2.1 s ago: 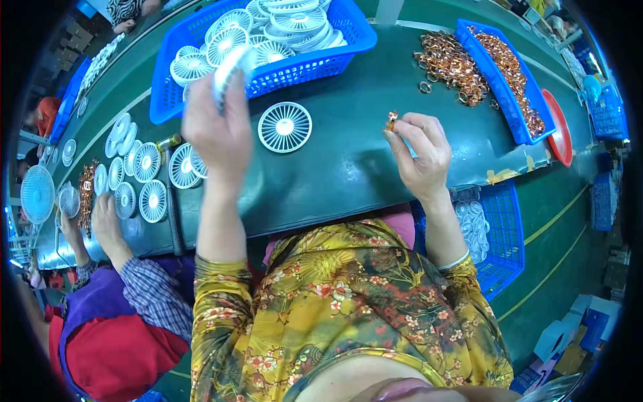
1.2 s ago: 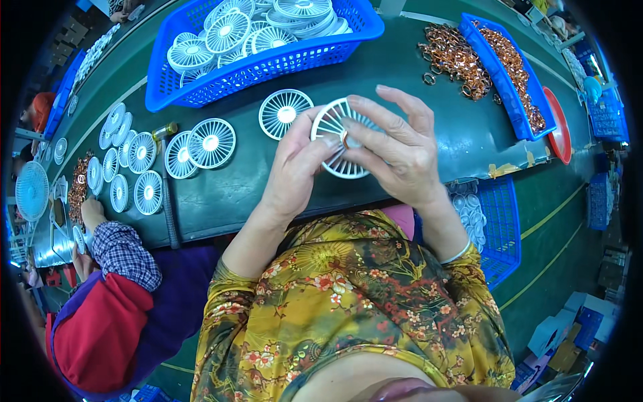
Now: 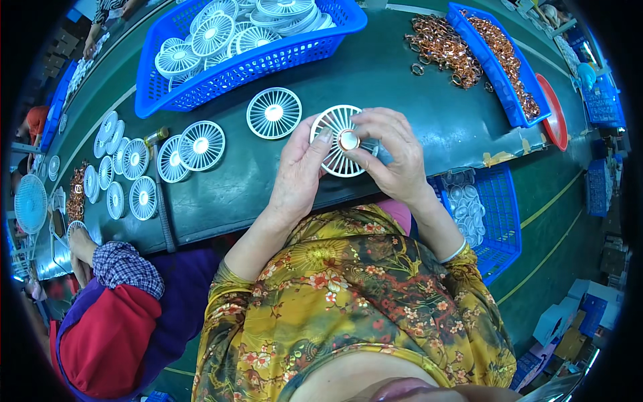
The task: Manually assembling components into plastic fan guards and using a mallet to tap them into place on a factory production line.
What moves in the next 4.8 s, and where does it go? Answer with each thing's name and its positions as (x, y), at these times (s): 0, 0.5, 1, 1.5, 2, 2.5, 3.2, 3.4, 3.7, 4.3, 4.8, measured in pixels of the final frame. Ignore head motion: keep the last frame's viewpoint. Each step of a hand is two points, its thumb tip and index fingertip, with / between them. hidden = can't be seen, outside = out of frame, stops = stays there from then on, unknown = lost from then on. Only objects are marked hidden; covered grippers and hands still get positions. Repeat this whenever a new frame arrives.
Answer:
white round fan guard: (345, 141) (348, 160) (348, 139) (356, 108) (262, 121) (250, 118) stops
white round fan guard: (274, 113) (274, 113) (274, 113) (274, 113) (228, 145) stops
white round fan guard: hidden hidden hidden hidden hidden hidden (312, 126) (323, 136) (323, 126) (334, 142) (335, 140)
small copper ring: (348, 141) (351, 158) (354, 144) hidden hidden hidden hidden hidden hidden hidden hidden
small copper ring: hidden hidden hidden hidden (414, 88) (401, 89) (362, 136) (332, 137) hidden hidden hidden
left hand: (325, 130)/(336, 118) (331, 140)/(345, 136) (349, 146)/(336, 114) (352, 128)/(355, 96) (290, 135)/(280, 117) (181, 55)/(155, 52) (283, 119)/(286, 125) (299, 128)/(298, 121) (326, 146)/(304, 124) (335, 138)/(331, 117) (337, 154)/(321, 125)
right hand: (347, 154)/(352, 137) (345, 173)/(355, 152) (359, 152)/(368, 97) (384, 107)/(386, 77) (414, 81)/(418, 82) (404, 93)/(405, 91) (358, 150)/(366, 144) (341, 151)/(339, 145) (340, 145)/(338, 140) (346, 146)/(341, 130) (345, 143)/(342, 110)

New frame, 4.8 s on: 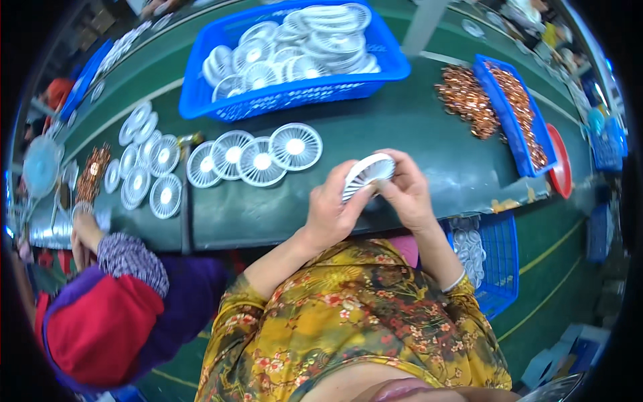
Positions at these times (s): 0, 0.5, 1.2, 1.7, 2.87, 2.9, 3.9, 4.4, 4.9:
white round fan guard: (368, 178) (365, 172) (369, 163) (381, 190) (330, 149) (327, 150) stops
white round fan guard: hidden hidden hidden hidden hidden hidden (320, 64) (362, 80) (396, 153)
small copper ring: hidden hidden hidden hidden hidden hidden hidden (426, 133) (407, 158)
left hand: (368, 190)/(357, 163) (354, 161)/(355, 157) (362, 172)/(360, 162) (380, 195)/(376, 167) (340, 174)/(340, 150) (342, 175)/(339, 150) (323, 70)/(308, 65) (351, 82)/(349, 87) (387, 167)/(385, 145)
right hand: (376, 182)/(377, 151) (374, 186)/(378, 178) (373, 177)/(380, 174) (388, 198)/(382, 186) (445, 112)/(455, 109) (446, 111)/(456, 111) (447, 130)/(449, 129) (424, 145)/(431, 139) (404, 169)/(411, 166)

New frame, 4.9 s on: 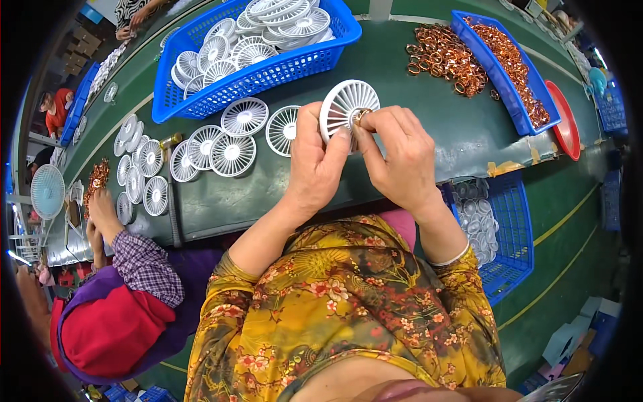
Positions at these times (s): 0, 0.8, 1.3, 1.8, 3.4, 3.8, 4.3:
white round fan guard: (350, 116) (344, 121) (359, 144) (366, 136) hidden hidden (349, 125)
white round fan guard: hidden hidden hidden hidden (365, 118) (360, 121) (392, 152)
small copper ring: (361, 119) (354, 124) (369, 151) hidden hidden hidden hidden
small copper ring: hidden hidden hidden hidden (374, 124) (366, 126) (396, 155)
left hand: (343, 131)/(338, 109) (347, 144)/(333, 122) (362, 149)/(358, 120) (367, 147)/(355, 122) (346, 121)/(347, 108) (352, 133)/(347, 111) (391, 161)/(383, 131)
right hand: (361, 130)/(366, 126) (348, 136)/(357, 133) (368, 161)/(362, 132) (371, 137)/(372, 111) (372, 138)/(380, 132) (365, 143)/(369, 133) (397, 153)/(396, 117)

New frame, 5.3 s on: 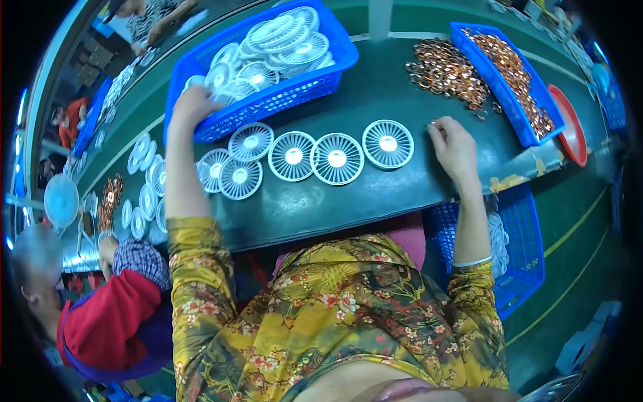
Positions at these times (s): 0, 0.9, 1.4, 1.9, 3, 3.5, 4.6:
white round fan guard: hidden (363, 138) (383, 189) (438, 143) (423, 140) stops
white round fan guard: hidden hidden hidden hidden (288, 42) (391, 139) (426, 169)
small copper ring: (434, 124) (370, 141) hidden hidden hidden hidden hidden
small copper ring: hidden hidden hidden hidden (455, 123) (398, 139) hidden
left hand: (219, 108)/(211, 97) (353, 141)/(347, 122) (384, 185)/(385, 155) (429, 161)/(446, 141) (290, 56)/(282, 49) (376, 129)/(381, 122) (422, 172)/(414, 150)
right hand: (432, 126)/(436, 126) (373, 157)/(375, 149) (383, 202)/(378, 176) (467, 107)/(475, 98) (450, 136)/(456, 129) (392, 149)/(402, 148) (434, 169)/(433, 141)

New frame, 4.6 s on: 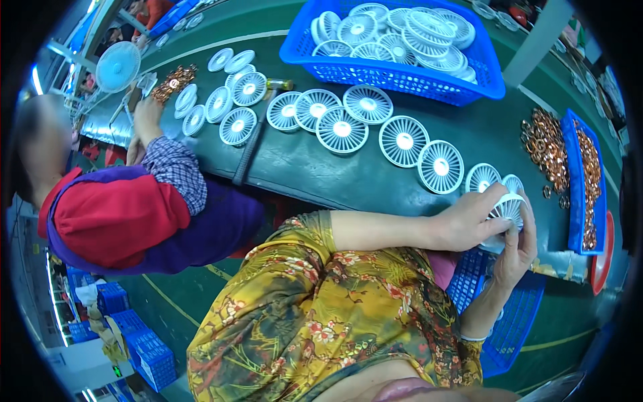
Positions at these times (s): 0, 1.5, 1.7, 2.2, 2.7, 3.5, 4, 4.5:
white round fan guard: (404, 141) (404, 141) (404, 141) (404, 141) (404, 141) (404, 141) (388, 133) (363, 125)
white round fan guard: (440, 166) (440, 166) (440, 166) (440, 166) (440, 166) (440, 166) (409, 153) (380, 147)
white round fan guard: (483, 183) (483, 183) (483, 183) (483, 183) (483, 183) (483, 183) (447, 160) (408, 132)
white round fan guard: (512, 190) (512, 190) (512, 190) (512, 190) (512, 190) (512, 190) (478, 163) (435, 121)
white round fan guard: (504, 221) (522, 215) (545, 210) hidden hidden (541, 205) (541, 205) (488, 167)
yellow-headed mallet: (255, 133) (255, 133) (255, 133) (255, 133) (258, 135) (547, 188) (524, 233) (508, 210)
large blue basket of fan guards: (392, 50) (392, 50) (392, 50) (392, 50) (332, 40) (301, 34) stops
left hand: (506, 224)/(507, 201) (486, 208)/(492, 176) (449, 124)/(447, 93) (266, 125)/(247, 117) (253, 163)/(248, 170) (470, 240)/(484, 210) (475, 186)/(486, 163) (472, 187)/(486, 136)
right hand: (508, 225)/(520, 202) (527, 225)/(536, 214) (543, 217)/(550, 210) (506, 99)/(507, 93) (423, 46)/(422, 44) (511, 204)/(526, 184) (511, 265)/(522, 251) (503, 245)/(507, 228)

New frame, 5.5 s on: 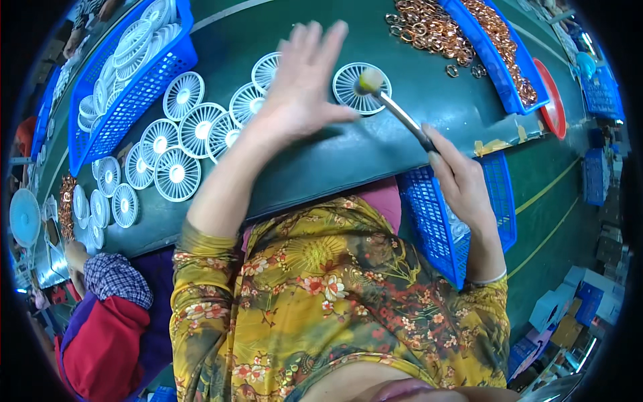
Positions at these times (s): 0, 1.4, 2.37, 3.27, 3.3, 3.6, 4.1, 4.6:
white round fan guard: (184, 96) (184, 96) (184, 96) (184, 96) (184, 96) (184, 96) (199, 90) (218, 141)
white round fan guard: (177, 174) (177, 174) (177, 174) (208, 173) (212, 174) (227, 162) (257, 111) (257, 111)
white round fan guard: (252, 105) (300, 106) (318, 73) stops
yellow-headed mallet: (404, 118) (393, 83) (325, 172) (291, 133) (289, 125) (266, 162) (271, 159) (280, 120)
left hand: (344, 108)/(333, 25) (312, 129)/(291, 48) (243, 154)/(204, 85) (235, 178)/(175, 147) (242, 177)/(179, 145) (249, 175)/(177, 129) (211, 102)/(200, 75) (243, 156)/(218, 135)
right hand: (430, 160)/(424, 133) (413, 141)/(409, 105) (364, 191)/(348, 163) (341, 169)/(323, 143) (341, 162)/(322, 134) (319, 180)/(300, 153) (320, 171)/(306, 148) (325, 137)/(314, 114)

